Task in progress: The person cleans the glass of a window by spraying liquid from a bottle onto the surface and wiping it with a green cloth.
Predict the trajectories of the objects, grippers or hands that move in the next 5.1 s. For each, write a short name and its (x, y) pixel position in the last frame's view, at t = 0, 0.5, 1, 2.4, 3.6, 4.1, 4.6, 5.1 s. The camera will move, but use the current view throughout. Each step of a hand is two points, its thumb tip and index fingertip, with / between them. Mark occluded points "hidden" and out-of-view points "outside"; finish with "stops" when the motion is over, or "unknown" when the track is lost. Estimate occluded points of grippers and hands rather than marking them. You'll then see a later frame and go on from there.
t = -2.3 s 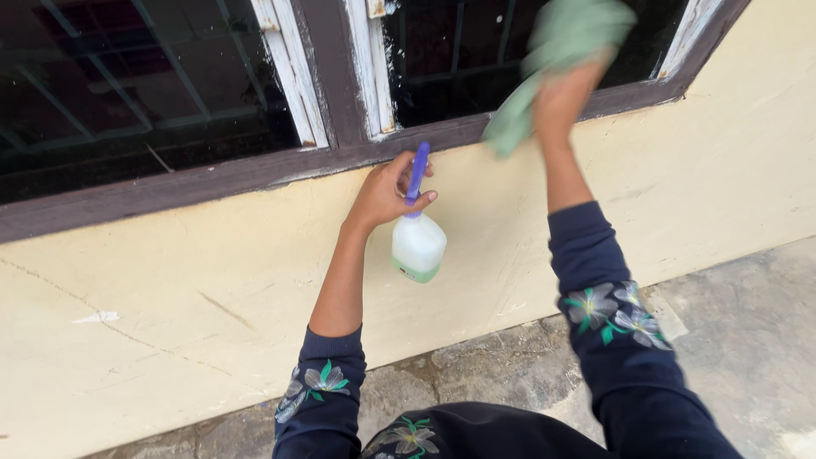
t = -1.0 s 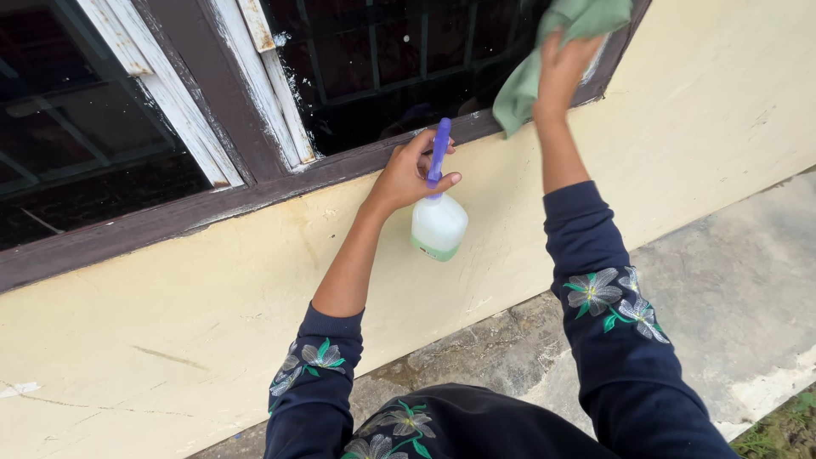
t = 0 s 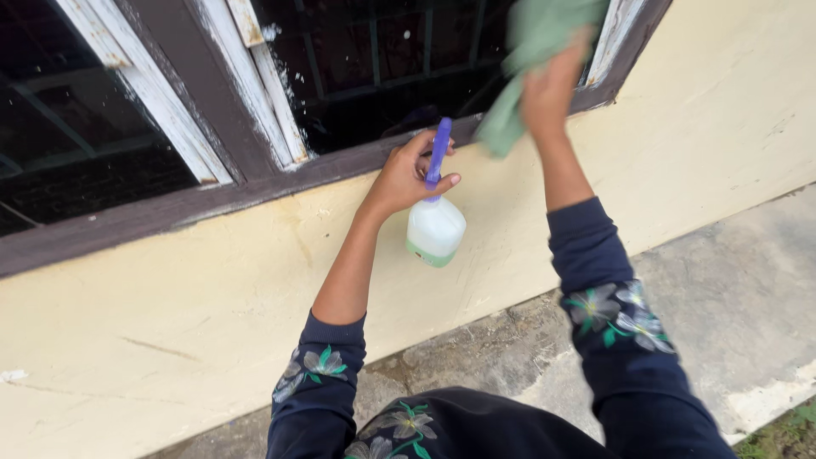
spray bottle with purple nozzle: (435, 214) (432, 214) (437, 223) (459, 332) (448, 312) (427, 313) (398, 314) (379, 318)
green cloth: (538, 51) (579, 56) (484, 101) (488, 227) (496, 142) (447, 145) (426, 156) (404, 156)
left hand: (459, 180)/(448, 139) (456, 182)/(446, 143) (458, 190)/(448, 149) (501, 304)/(473, 263) (482, 277)/(456, 246) (453, 270)/(427, 242) (416, 268)/(392, 245) (392, 267)/(369, 248)
right hand: (520, 74)/(544, 38) (544, 70)/(566, 51) (482, 124)/(491, 99) (499, 220)/(475, 216) (481, 141)/(497, 122) (442, 151)/(457, 133) (424, 162)/(433, 142) (391, 169)/(400, 156)

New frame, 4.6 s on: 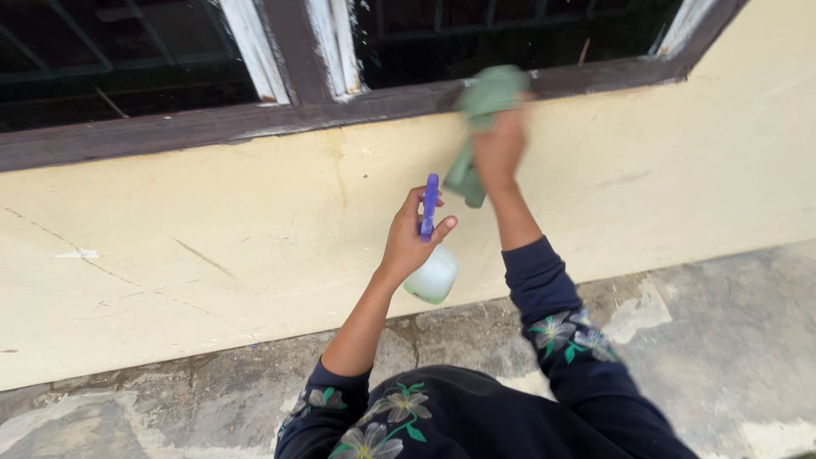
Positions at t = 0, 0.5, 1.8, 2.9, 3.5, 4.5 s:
spray bottle with purple nozzle: (431, 260) (412, 260) (374, 266) (364, 265) (378, 267) (412, 256)
green cloth: (486, 115) (464, 111) (358, 135) (338, 104) (444, 132) (502, 120)
left hand: (457, 220)/(436, 195) (434, 215)/(414, 194) (387, 218)/(367, 198) (376, 214)/(354, 197) (398, 221)/(378, 201) (438, 218)/(424, 193)
right hand: (482, 121)/(495, 102) (448, 122)/(460, 111) (375, 147)/(375, 133) (343, 139)/(341, 121) (431, 141)/(440, 122) (496, 132)/(510, 110)

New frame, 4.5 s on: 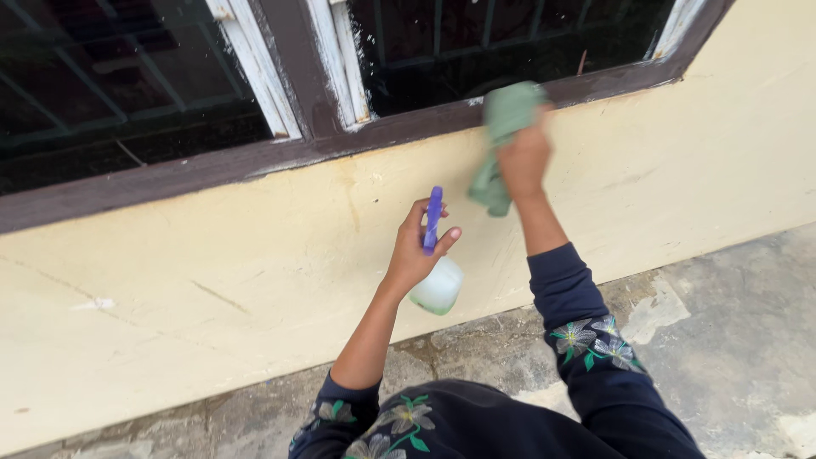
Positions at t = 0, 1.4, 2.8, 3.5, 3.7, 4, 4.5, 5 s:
spray bottle with purple nozzle: (436, 270) (552, 241) (531, 220) (522, 191) (517, 190) (515, 183) (466, 190) (447, 204)
green cloth: (507, 130) (646, 112) (593, 18) (556, 27) (620, 14) (513, 67) (532, 33) (559, 23)
left hand: (458, 231)/(442, 208) (585, 200)/(561, 180) (562, 178)/(537, 154) (533, 172)/(522, 114) (530, 175)/(516, 121) (532, 168)/(512, 119) (470, 160)/(454, 123) (456, 172)/(446, 134)
right hand: (503, 142)/(515, 120) (637, 101)/(654, 86) (588, 42)/(637, 17) (545, 52)/(583, 33) (598, 21)/(622, 5) (524, 81)/(541, 50) (522, 60)/(533, 26) (518, 40)/(542, 17)

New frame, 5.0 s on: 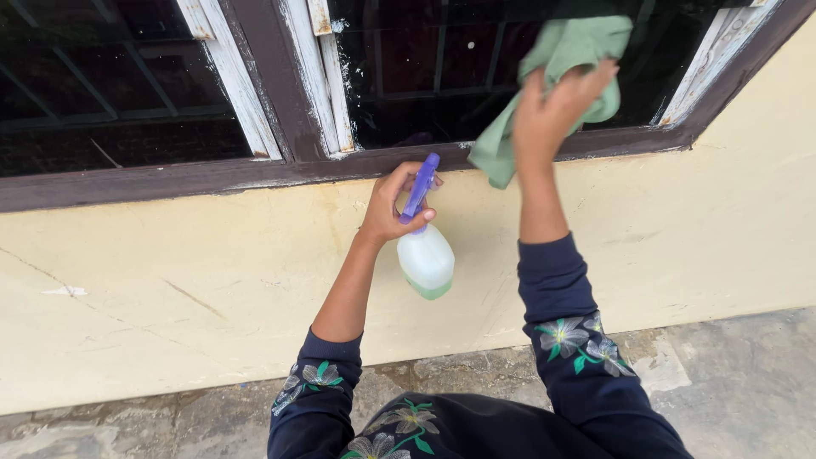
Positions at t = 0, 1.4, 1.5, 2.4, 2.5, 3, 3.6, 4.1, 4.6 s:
spray bottle with purple nozzle: (423, 244) (394, 260) (395, 261) (398, 259) (400, 261) (432, 247) (459, 238) stops
green cloth: (561, 77) (377, 80) (380, 80) (564, 80) (499, 117) (531, 113) (619, 77) (604, 80) (599, 94)
left hand: (436, 213)/(431, 173) (415, 232)/(408, 188) (414, 231)/(408, 188) (414, 226)/(409, 192) (415, 226)/(409, 190) (459, 218)/(452, 179) (483, 213)/(478, 172) stops
right hand: (519, 87)/(545, 68) (369, 118)/(383, 102) (363, 116)/(378, 99) (530, 90)/(574, 66) (494, 125)/(532, 84) (534, 132)/(577, 86) (598, 74)/(637, 52) (599, 93)/(624, 75) (588, 99)/(631, 62)

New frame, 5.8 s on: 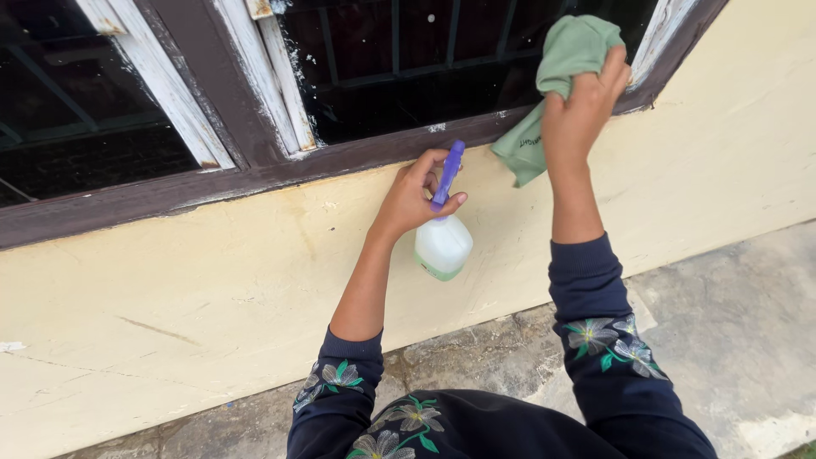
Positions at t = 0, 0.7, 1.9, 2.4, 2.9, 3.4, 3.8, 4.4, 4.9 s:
spray bottle with purple nozzle: (442, 229) (445, 228) (495, 256) (518, 306) (508, 309) (514, 309) (505, 299) (463, 218) (467, 213)
green cloth: (567, 74) (550, 76) (571, 207) (573, 210) (561, 216) (557, 218) (547, 204) (556, 66) (600, 38)
left hand: (466, 200)/(454, 159) (467, 200)/(457, 160) (527, 226)/(511, 184) (571, 258)/(548, 228) (560, 264)/(532, 231) (566, 280)/(540, 234) (547, 262)/(521, 226) (485, 192)/(472, 136) (501, 205)/(483, 144)
right hand: (545, 107)/(557, 105) (535, 107)/(547, 108) (599, 181)/(574, 167) (593, 185)/(559, 180) (577, 190)/(546, 185) (572, 190)/(542, 187) (559, 180)/(543, 168) (545, 82)/(562, 59) (549, 47)/(587, 19)

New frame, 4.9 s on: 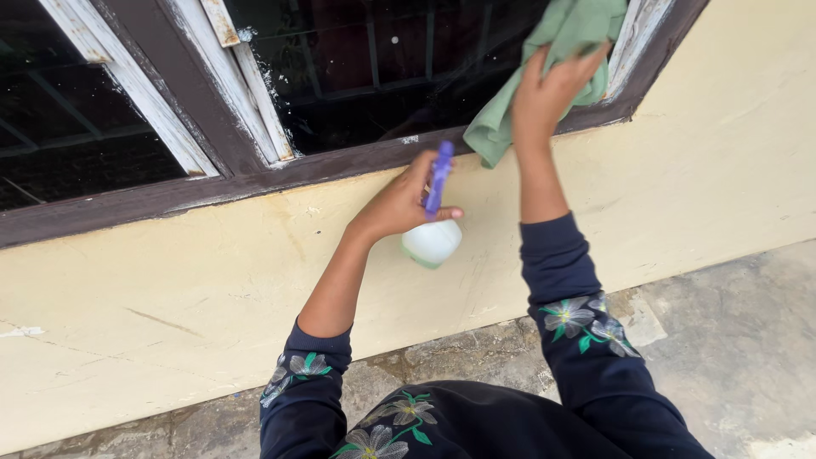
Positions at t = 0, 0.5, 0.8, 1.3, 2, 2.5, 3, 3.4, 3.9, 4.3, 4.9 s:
green cloth: (561, 61) (506, 76) (582, 49) (498, 63) (568, 58) (519, 69) (477, 111) (490, 95) (528, 71) (531, 60) (466, 100)
left hand: (463, 217)/(448, 160) (452, 220)/(448, 169) stops
right hand: (514, 69)/(548, 44) (497, 103)/(530, 69) (543, 63)/(579, 39) (486, 77)/(513, 33) (530, 70)/(568, 48) (501, 92)/(543, 69) (490, 129)/(504, 99) (500, 113)/(514, 113) (514, 97)/(530, 83) (513, 87)/(531, 62) (479, 122)/(502, 77)

